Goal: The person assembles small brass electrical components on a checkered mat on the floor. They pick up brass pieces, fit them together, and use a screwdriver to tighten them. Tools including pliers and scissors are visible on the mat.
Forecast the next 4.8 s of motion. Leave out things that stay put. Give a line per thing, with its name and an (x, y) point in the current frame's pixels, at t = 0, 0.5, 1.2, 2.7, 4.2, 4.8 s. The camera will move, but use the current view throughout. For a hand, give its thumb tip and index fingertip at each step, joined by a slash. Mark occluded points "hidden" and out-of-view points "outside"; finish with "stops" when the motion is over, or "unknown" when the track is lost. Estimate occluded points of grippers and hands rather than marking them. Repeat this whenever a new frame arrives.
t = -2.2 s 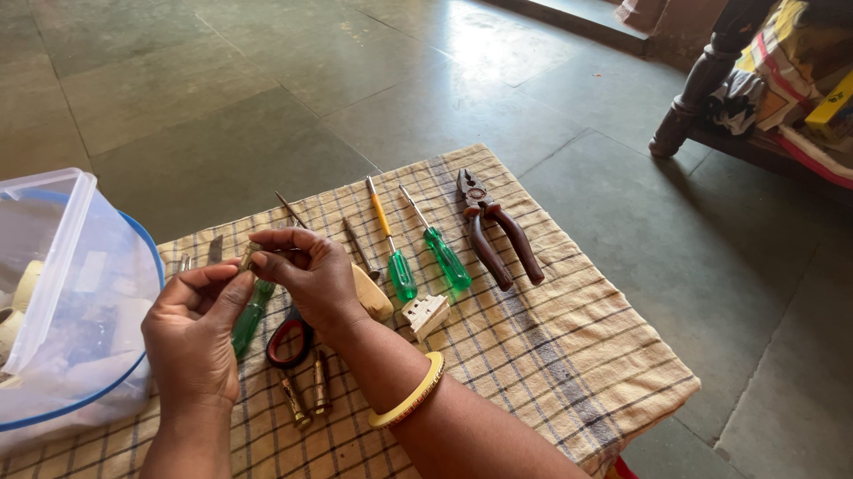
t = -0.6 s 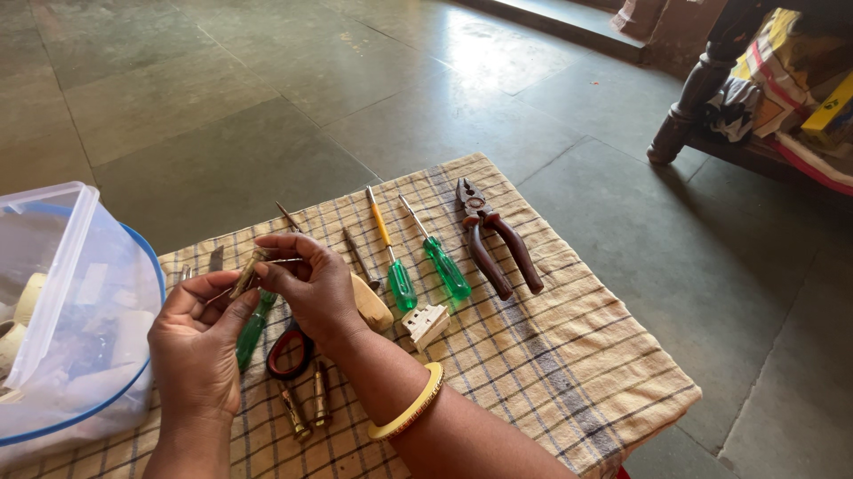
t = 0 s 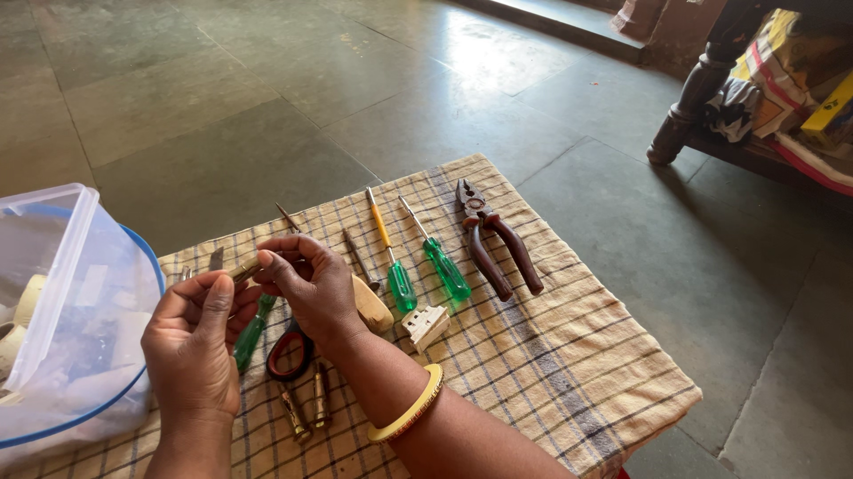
brass anchor bolt: (244, 271) (240, 276) (211, 270) (217, 270) outside hidden
left hand: (225, 281)/(222, 275) (206, 278)/(219, 275) (213, 282)/(211, 273) (227, 285)/(219, 274) outside outside
right hand: (264, 256)/(261, 248) (260, 255)/(258, 254) (239, 282)/(244, 276) (244, 285)/(239, 275) outside outside

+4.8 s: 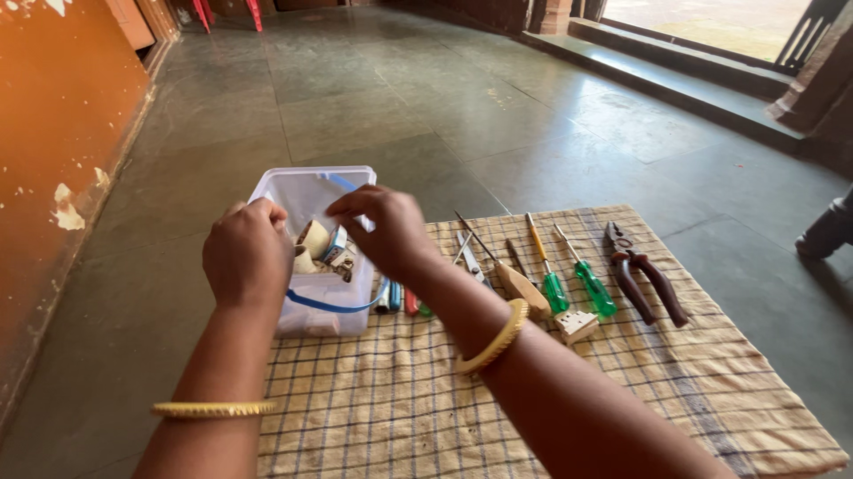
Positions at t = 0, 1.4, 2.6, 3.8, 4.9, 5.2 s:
left hand: (275, 216)/(279, 216) (472, 251)/(465, 248) (460, 271)/(451, 258) (465, 274)/(459, 263) (473, 277)/(458, 274) (477, 280)/(456, 278)
right hand: (338, 220)/(329, 209) (478, 280)/(473, 266) (469, 295)/(470, 270) (468, 299)/(470, 270) stops

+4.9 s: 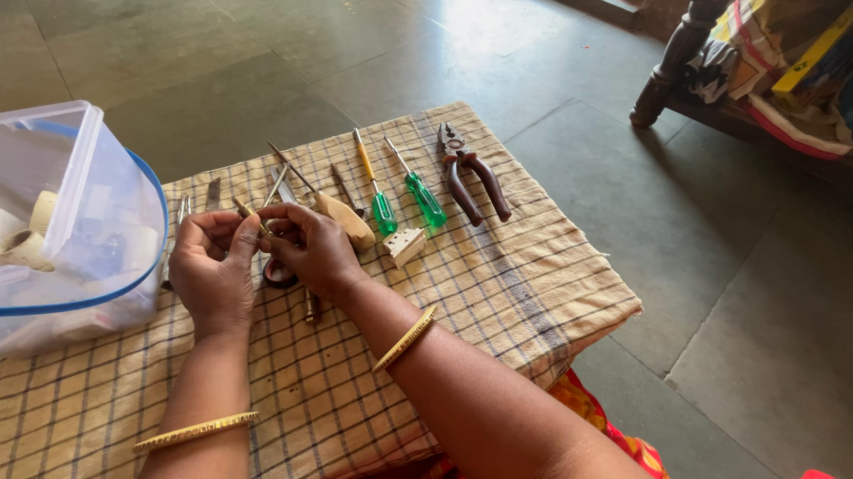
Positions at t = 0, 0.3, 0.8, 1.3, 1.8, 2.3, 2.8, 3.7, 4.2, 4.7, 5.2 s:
brass anchor bolt: (252, 218) (251, 220) (247, 219) (247, 220) (250, 226) (241, 184) outside hidden hidden hidden hidden
brass anchor bolt: (311, 305) (311, 305) (311, 305) (311, 305) (311, 305) (311, 305) (311, 305) (311, 305) (311, 305) (261, 242) (182, 142)
left hand: (254, 217)/(235, 218) (261, 220)/(234, 223) (248, 220)/(232, 220) (257, 221)/(213, 202) (245, 218)/(223, 208) (226, 186)/(211, 190) outside outside (254, 241)/(264, 237) (305, 263)/(295, 253) (142, 133)/(131, 128)
right hand: (261, 244)/(260, 214) (263, 247)/(264, 216) (261, 243)/(257, 220) (266, 233)/(259, 215) (262, 243)/(257, 220) (252, 174)/(250, 160) outside outside (274, 207)/(267, 203) (300, 225)/(302, 217) (208, 154)/(201, 142)

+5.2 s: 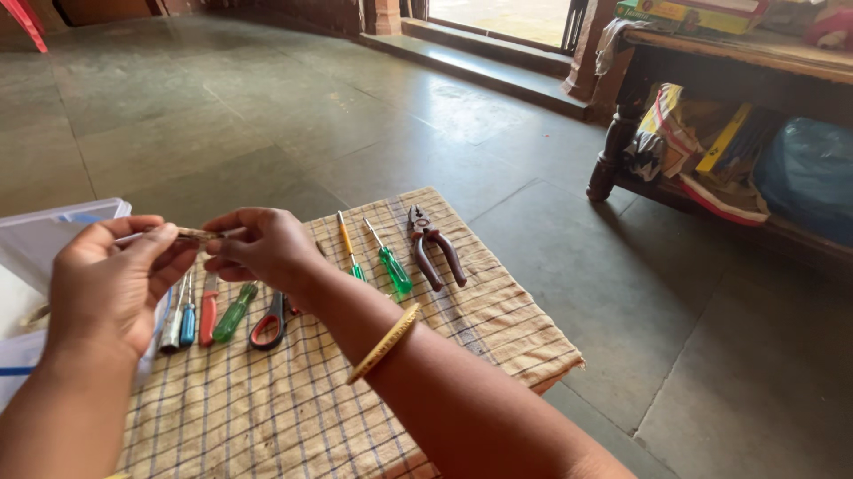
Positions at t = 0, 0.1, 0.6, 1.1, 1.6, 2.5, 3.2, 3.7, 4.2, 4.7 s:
brass anchor bolt: (195, 236) (190, 235) (176, 260) (171, 298) (172, 281) (132, 237) (75, 245) (57, 250) outside hidden
left hand: (166, 230)/(158, 226) (157, 236)/(151, 234) (153, 274)/(157, 264) (154, 291)/(165, 293) (161, 290)/(165, 282) (108, 239)/(122, 239) (42, 216)/(65, 238) (35, 227)/(46, 238) outside outside
right hand: (213, 243)/(208, 233) (203, 233)/(199, 224) (186, 250)/(184, 248) (190, 283)/(190, 278) (191, 266)/(194, 268) (157, 228)/(153, 226) (108, 255)/(107, 243) (87, 252)/(81, 243) (9, 265)/(3, 253) (19, 293)/(0, 287)

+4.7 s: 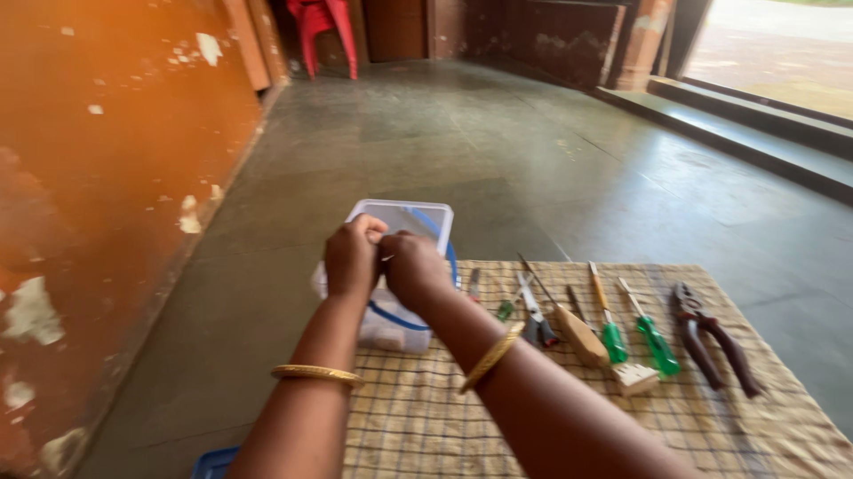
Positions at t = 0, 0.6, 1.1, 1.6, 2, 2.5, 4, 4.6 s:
large screwdriver with dark green handle: (510, 302) (510, 302) (510, 302) (510, 302) (510, 302) (510, 302) (543, 298) (527, 283)
left hand: (372, 231)/(379, 229) (365, 257)/(376, 247) (377, 241)/(385, 246) (379, 246)/(380, 247) (385, 243)/(391, 244) (525, 277)/(533, 272) (541, 325)/(534, 300) (513, 307)/(508, 296)
right hand: (388, 264)/(380, 256) (387, 268)/(385, 263) (388, 264)/(384, 259) (385, 257)/(383, 255) (413, 258)/(399, 243) (529, 287)/(520, 282) (530, 320)/(542, 283) (519, 312)/(530, 282)

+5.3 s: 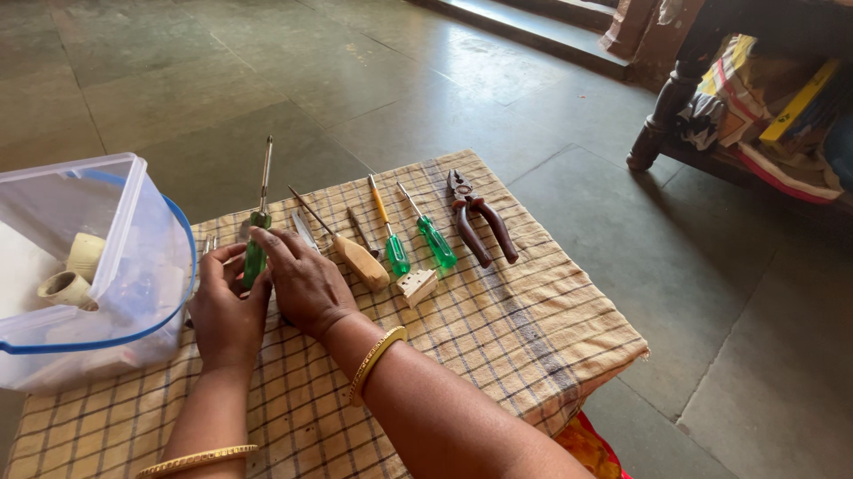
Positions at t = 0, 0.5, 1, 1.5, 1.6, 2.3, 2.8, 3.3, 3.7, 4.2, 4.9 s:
large screwdriver with dark green handle: (260, 222) (262, 220) (247, 224) (258, 211) (255, 187) (235, 129) (233, 131) (245, 134) (241, 135) (255, 140) (259, 150)
left hand: (270, 265)/(242, 248) (263, 258)/(255, 249) (263, 261)/(263, 245) (265, 248)/(263, 235) (260, 226)/(258, 216) (256, 184)/(242, 160) (244, 188)/(234, 166) (258, 190)/(243, 165) (252, 188)/(241, 167) (256, 195)/(248, 171) (254, 191)/(256, 185)
right hand: (273, 265)/(253, 226) (276, 251)/(273, 210) (267, 265)/(263, 217) (273, 251)/(274, 207) (269, 229)/(272, 187) (263, 179)/(250, 148) (256, 187)/(248, 171) (263, 193)/(255, 168) (265, 187)/(253, 171) (273, 185)/(259, 174) (273, 184)/(265, 170)

